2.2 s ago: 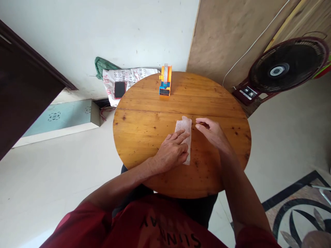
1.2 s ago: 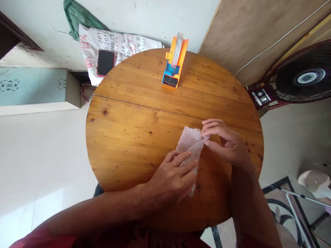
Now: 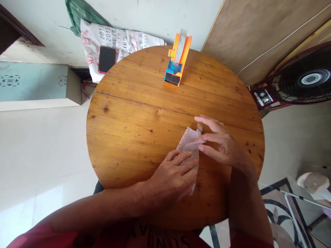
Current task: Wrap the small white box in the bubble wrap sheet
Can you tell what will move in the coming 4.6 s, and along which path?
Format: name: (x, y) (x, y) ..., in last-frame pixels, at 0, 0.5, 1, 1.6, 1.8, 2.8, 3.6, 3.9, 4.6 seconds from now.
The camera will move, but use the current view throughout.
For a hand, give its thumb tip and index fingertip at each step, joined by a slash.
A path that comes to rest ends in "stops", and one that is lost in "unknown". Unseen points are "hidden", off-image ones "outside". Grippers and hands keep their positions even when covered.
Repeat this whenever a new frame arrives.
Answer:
bubble wrap sheet with small white box inside: (189, 153) (190, 153) (190, 153) (189, 153) (189, 153) (191, 161) (189, 182) (190, 187) (184, 187)
left hand: (193, 179)/(191, 180) (194, 178)/(190, 180) (193, 178)/(189, 179) (192, 177)/(186, 177) (192, 177)/(186, 177) (188, 174)/(185, 172) (185, 171)/(186, 161) (187, 174)/(189, 172) (186, 184)/(188, 179)
right hand: (199, 144)/(196, 143) (197, 132)/(198, 135) (195, 135)/(196, 122) (195, 133)/(196, 119) (194, 134)/(196, 119) (201, 150)/(202, 126) (201, 204)/(207, 172) (196, 209)/(203, 178) (189, 201)/(201, 184)

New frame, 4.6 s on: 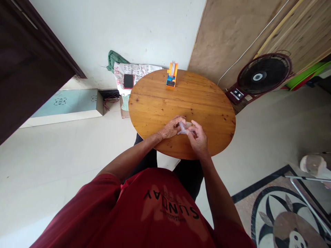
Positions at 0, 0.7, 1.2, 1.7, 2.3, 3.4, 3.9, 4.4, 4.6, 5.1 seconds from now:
bubble wrap sheet with small white box inside: (184, 128) (185, 129) (186, 130) (185, 121) (189, 114) (186, 115) (187, 115) (188, 116) stops
left hand: (185, 127)/(186, 126) (179, 136)/(185, 129) (186, 131)/(187, 127) (189, 115)/(188, 120) (193, 113)/(194, 110) (190, 113)/(191, 110) (190, 113)/(192, 111) (190, 116)/(192, 112) (191, 116)/(193, 113) (193, 118)/(195, 115)
right hand: (188, 132)/(191, 121) (188, 136)/(188, 126) (190, 131)/(195, 118) (189, 122)/(195, 107) (193, 110)/(195, 102) (189, 115)/(192, 104) (190, 115)/(195, 103) (191, 116)/(196, 104) (194, 114)/(193, 110) (196, 112)/(194, 112)

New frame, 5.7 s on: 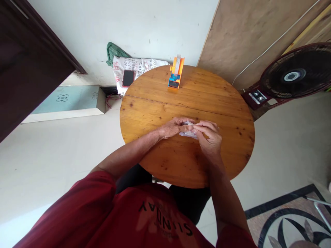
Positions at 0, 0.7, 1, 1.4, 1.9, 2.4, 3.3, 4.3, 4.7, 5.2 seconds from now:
left hand: (195, 128)/(196, 125) (193, 123)/(196, 122) (192, 122)/(197, 121) (191, 122)/(195, 120) (190, 121)/(192, 114) (190, 124)/(190, 117) (189, 123)/(189, 115) (191, 127)/(190, 120) stops
right hand: (196, 128)/(191, 128) (201, 132)/(203, 118) (192, 134)/(197, 117) (191, 133)/(195, 119) (189, 133)/(192, 120) (189, 134)/(194, 117) (192, 133)/(193, 124) (192, 127)/(188, 128) (192, 128)/(187, 129) (196, 132)/(195, 121)

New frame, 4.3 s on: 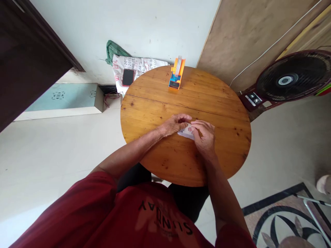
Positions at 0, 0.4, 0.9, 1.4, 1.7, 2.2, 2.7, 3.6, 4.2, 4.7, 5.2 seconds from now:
left hand: (191, 126)/(191, 120) (190, 126)/(191, 120) (191, 126)/(191, 120) (189, 126)/(190, 119) (190, 127)/(191, 121) (185, 120)/(184, 119) (188, 126)/(187, 126) (187, 126)/(187, 126) (189, 124)/(187, 123) (187, 122)/(185, 120) (188, 125)/(186, 123)
right hand: (193, 127)/(189, 128) (192, 128)/(188, 129) (197, 132)/(196, 121) (187, 135)/(191, 121) (186, 138)/(189, 121) (190, 140)/(196, 119) (189, 137)/(191, 121) (187, 137)/(188, 122) (188, 137)/(192, 119) (201, 130)/(199, 124) (189, 137)/(190, 124)

